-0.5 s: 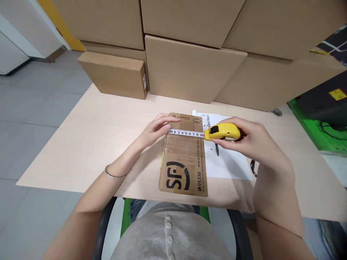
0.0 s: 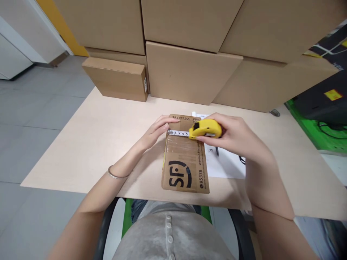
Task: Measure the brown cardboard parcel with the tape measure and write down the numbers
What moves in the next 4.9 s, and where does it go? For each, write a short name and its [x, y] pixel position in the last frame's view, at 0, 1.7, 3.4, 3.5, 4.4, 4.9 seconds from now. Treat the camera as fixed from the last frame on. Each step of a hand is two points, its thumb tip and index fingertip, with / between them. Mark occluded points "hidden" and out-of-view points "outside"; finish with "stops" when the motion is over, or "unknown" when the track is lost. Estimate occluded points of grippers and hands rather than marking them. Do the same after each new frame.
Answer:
brown SF cardboard parcel with yellow tape: [185, 154] [178, 151] stops
yellow tape measure: [207, 129] [202, 155] [193, 158] stops
black pen: [217, 151] [217, 151] [236, 143] stops
left hand: [168, 125]/[179, 122] [158, 138]/[164, 135] [157, 138]/[159, 132] unknown
right hand: [197, 137]/[202, 131] [195, 146]/[200, 146] [210, 145]/[219, 149] stops

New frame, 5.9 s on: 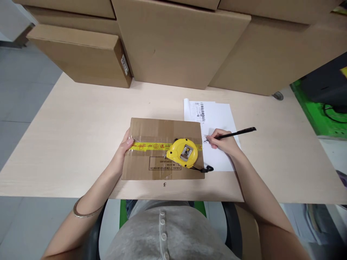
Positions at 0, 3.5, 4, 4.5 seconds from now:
black pen: [232, 134] [232, 134] [232, 130] [211, 134]
right hand: [204, 137]/[213, 141] [204, 137]/[213, 141] [207, 133]/[216, 140] [208, 136]/[219, 146]

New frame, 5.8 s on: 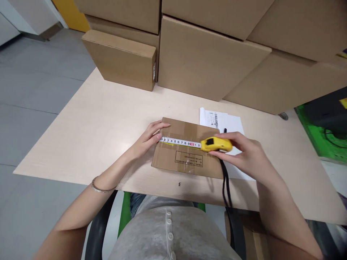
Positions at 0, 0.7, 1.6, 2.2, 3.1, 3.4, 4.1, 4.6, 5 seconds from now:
brown SF cardboard parcel with yellow tape: [188, 148] [188, 148] [188, 148] [198, 142] [198, 152] [198, 148] [198, 147] [194, 141] [183, 135]
yellow tape measure: [217, 144] [247, 152] [250, 135] [256, 172] [173, 130] [242, 143] [269, 152] [183, 146] [226, 116]
left hand: [162, 134]/[170, 126] [158, 133]/[167, 125] [150, 122]/[161, 123] [148, 134]/[159, 115] [155, 126]/[166, 127] [162, 131]/[167, 127] [162, 131]/[166, 127] [143, 138]/[162, 128] [164, 162]/[173, 154]
right hand: [211, 154]/[214, 139] [235, 158]/[236, 150] [243, 125]/[235, 134] [246, 169]/[246, 165] [167, 140]/[168, 128] [229, 152]/[228, 141] [253, 158]/[253, 148] [188, 152]/[185, 141] [218, 118]/[221, 113]

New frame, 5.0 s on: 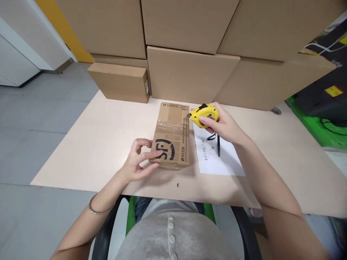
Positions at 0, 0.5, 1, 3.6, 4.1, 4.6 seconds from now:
brown SF cardboard parcel with yellow tape: [172, 135] [180, 142] [179, 146] [177, 153] stops
yellow tape measure: [205, 116] [200, 125] [176, 117] [193, 152] stops
black pen: [219, 144] [219, 144] [219, 144] [219, 144] [220, 141] [240, 128]
left hand: [157, 161]/[163, 152] [163, 132]/[166, 116] [154, 113]/[171, 115] [154, 138]/[158, 131] [154, 137]/[158, 132] [153, 138]/[155, 132]
right hand: [199, 118]/[203, 114] [191, 132]/[193, 124] [169, 124]/[168, 116] [188, 150]/[193, 141] [217, 139]/[224, 149] [225, 133]/[229, 141]

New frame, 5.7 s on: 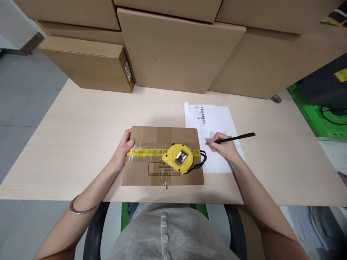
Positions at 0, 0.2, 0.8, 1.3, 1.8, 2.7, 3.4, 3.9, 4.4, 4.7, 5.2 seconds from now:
yellow tape measure: [179, 157] [179, 157] [179, 157] [179, 157] [179, 157] [179, 157] [168, 156] [159, 147] [136, 147] [140, 146] [179, 144]
black pen: [232, 139] [233, 138] [234, 138] [234, 138] [234, 138] [212, 135] [207, 135] stops
left hand: [134, 138]/[139, 131] [134, 138]/[139, 131] [134, 137]/[139, 131] [134, 138]/[139, 131] [134, 139]/[139, 131] [134, 140]/[134, 123] [125, 136]/[140, 132] [135, 150]/[139, 134] [115, 134]/[140, 133] [127, 142]/[140, 133] [134, 148]/[139, 133]
right hand: [205, 138]/[214, 145] [205, 138]/[215, 145] [206, 138]/[216, 144] [205, 139]/[215, 144] [205, 139]/[215, 144] [209, 143]/[218, 153] [155, 168]/[160, 147] [152, 156]/[150, 146] [129, 159]/[120, 146] [135, 158]/[132, 147] [170, 154]/[168, 143]

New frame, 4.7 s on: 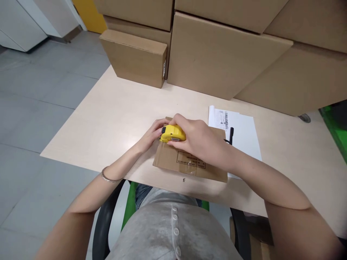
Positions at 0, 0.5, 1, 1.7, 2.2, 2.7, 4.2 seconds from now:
brown SF cardboard parcel with yellow tape: [191, 151] [191, 151] [191, 151] [191, 151] [191, 151] [188, 152] [204, 139]
yellow tape measure: [173, 134] [208, 139] [244, 150] [174, 135] [197, 131] [249, 156] [258, 141]
left hand: [160, 129]/[169, 124] [164, 135]/[170, 123] [164, 135]/[169, 123] [154, 121]/[169, 123] [156, 121]/[167, 116] [154, 114]/[171, 116] [165, 126]/[172, 119]
right hand: [168, 143]/[169, 132] [201, 146]/[200, 136] [236, 155]/[235, 146] [170, 143]/[171, 133] [191, 141]/[197, 130] [243, 155]/[245, 154] [247, 149]/[247, 139]

